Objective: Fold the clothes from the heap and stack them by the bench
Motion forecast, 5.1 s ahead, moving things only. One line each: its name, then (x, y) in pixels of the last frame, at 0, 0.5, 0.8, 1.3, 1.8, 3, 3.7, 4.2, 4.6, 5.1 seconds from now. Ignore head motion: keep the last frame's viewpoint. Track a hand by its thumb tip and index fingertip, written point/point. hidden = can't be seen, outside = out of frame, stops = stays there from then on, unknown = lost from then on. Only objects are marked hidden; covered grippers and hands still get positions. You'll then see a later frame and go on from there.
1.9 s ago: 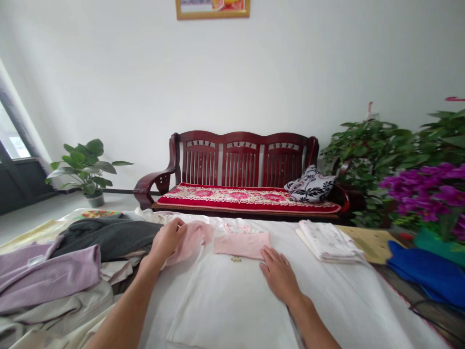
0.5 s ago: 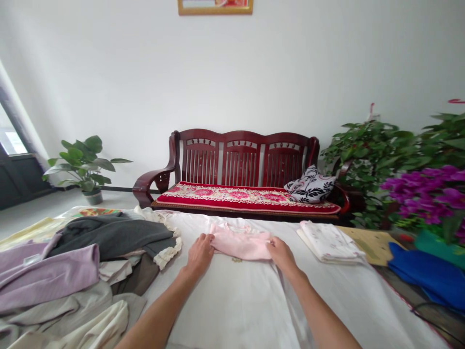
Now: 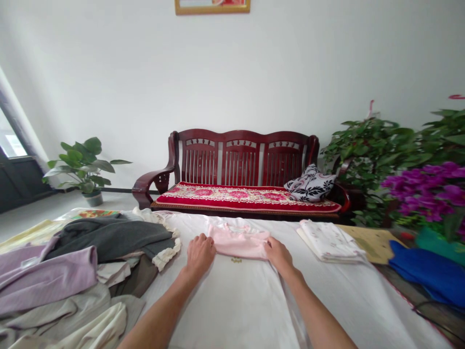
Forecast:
white shirt with pink sleeves: (235, 279) (236, 279) (235, 279) (234, 282) (235, 287) (236, 268) (238, 266) (237, 258) stops
left hand: (211, 245)/(212, 245) (227, 252)/(226, 238) (230, 249)/(231, 236) (210, 258)/(209, 239) (183, 284)/(199, 279) (194, 267)/(195, 270) (202, 269)/(199, 273) (193, 263)/(194, 260) stops
right hand: (266, 242)/(264, 245) (269, 244)/(267, 237) (249, 257)/(247, 241) (270, 266)/(267, 249) (289, 290)/(275, 284) (276, 265)/(271, 265) (275, 266)/(269, 267) (280, 262)/(279, 254) (278, 260)/(279, 260) (280, 263)/(278, 260)

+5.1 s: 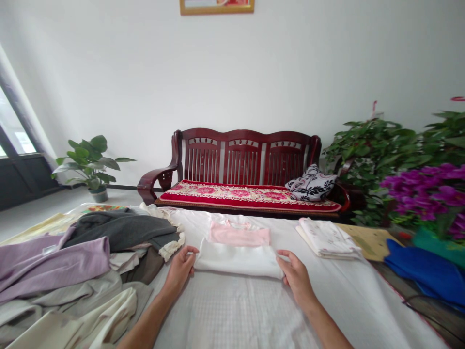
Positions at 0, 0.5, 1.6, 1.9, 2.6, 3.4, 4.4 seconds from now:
white shirt with pink sleeves: (239, 252) (239, 252) (238, 248) (240, 241) (240, 240) (240, 240) (236, 238)
left hand: (197, 255)/(197, 254) (199, 253)/(198, 252) (198, 252)/(197, 252) (206, 230)/(205, 231) (210, 229)/(211, 222) (234, 241)/(233, 230) unknown
right hand: (278, 256)/(277, 254) (276, 263)/(272, 256) (277, 258)/(274, 260) (275, 242)/(274, 240) (271, 235)/(270, 236) (250, 241)/(253, 230) (245, 240)/(245, 228)

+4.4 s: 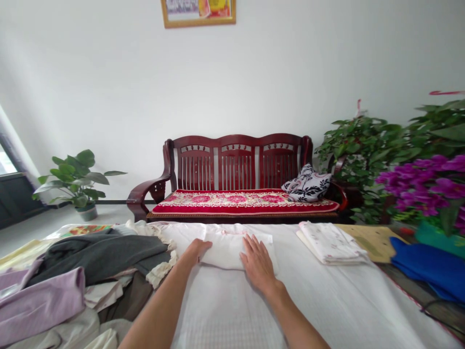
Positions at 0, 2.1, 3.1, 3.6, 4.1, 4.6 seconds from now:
white shirt with pink sleeves: (234, 251) (255, 254) (295, 222) (326, 229) (330, 235) (325, 236)
right hand: (243, 253)/(242, 238) (265, 249)/(268, 236) (303, 222)/(302, 216) (339, 230)/(337, 230) (339, 224)/(342, 216) (319, 234)/(317, 227)

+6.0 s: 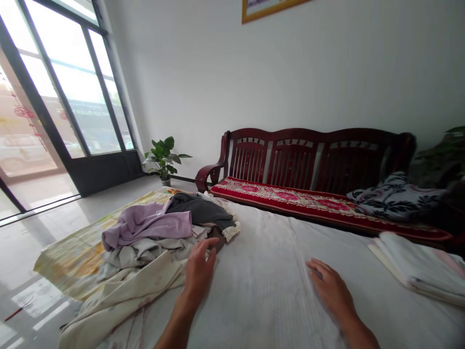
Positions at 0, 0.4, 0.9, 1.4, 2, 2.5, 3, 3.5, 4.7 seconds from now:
cream patterned shirt with purple collar: (131, 296) (141, 289) (145, 284) (226, 295) (247, 292) (291, 294) (285, 297) (292, 298) (327, 242)
left hand: (213, 250)/(217, 241) (161, 266)/(159, 256) (186, 217)/(185, 213) (324, 271)/(318, 249) (236, 271)/(237, 275) (282, 254)/(286, 247) (254, 267)/(261, 260) (257, 245)/(254, 247) (249, 185)/(248, 187)
right hand: (312, 269)/(306, 264) (312, 270)/(306, 264) (312, 270)/(305, 264) (313, 266)/(308, 262) (321, 263)/(309, 260) (348, 263)/(330, 253) (325, 266)/(321, 275) (360, 264)/(341, 269) (416, 223)/(409, 225)

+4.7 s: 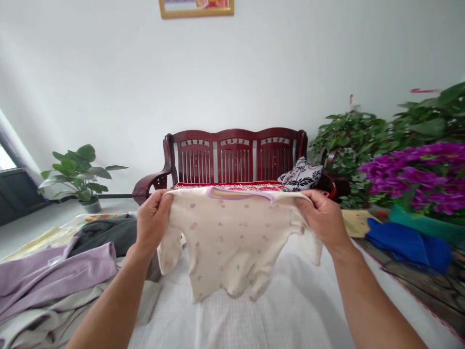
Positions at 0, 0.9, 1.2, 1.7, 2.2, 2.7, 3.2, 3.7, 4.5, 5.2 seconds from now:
cream patterned shirt with purple collar: (231, 238) (239, 257) (239, 263) (238, 263) (239, 262) (242, 262) (242, 262) (243, 267) (240, 264) (240, 263)
left hand: (170, 194)/(174, 195) (204, 204)/(204, 204) (228, 239)/(229, 224) (216, 262)/(214, 245) (232, 301)/(236, 272) (226, 301)/(236, 272) (226, 298)/(235, 272) (231, 251)/(228, 249) (215, 224)/(217, 221) (235, 240)/(233, 230)
right hand: (296, 197)/(295, 199) (272, 203)/(274, 207) (254, 236)/(252, 226) (260, 258)/(259, 243) (254, 271)/(250, 251) (303, 244)/(299, 236) (269, 216)/(264, 220) (270, 238)/(267, 230) (268, 242)/(258, 236) (259, 239)/(257, 229)

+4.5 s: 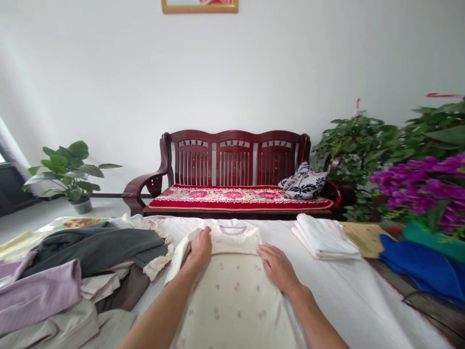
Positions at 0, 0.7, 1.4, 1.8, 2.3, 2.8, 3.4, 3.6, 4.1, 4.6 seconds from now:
left hand: (207, 236)/(210, 232) (229, 258)/(228, 245) (181, 254)/(186, 243) (217, 237)/(217, 225) (203, 252)/(208, 243) (208, 253)/(210, 245) (220, 239)/(221, 235) (218, 243)/(215, 232) (194, 264)/(202, 254) (175, 308)/(193, 298)
right hand: (267, 261)/(256, 252) (257, 256)/(255, 244) (260, 254)/(255, 251) (262, 257)/(256, 251) (253, 251)/(254, 250) (256, 231)/(255, 232) (241, 242)/(238, 230) (240, 252)/(241, 237) (274, 265)/(267, 260) (293, 298)/(275, 284)

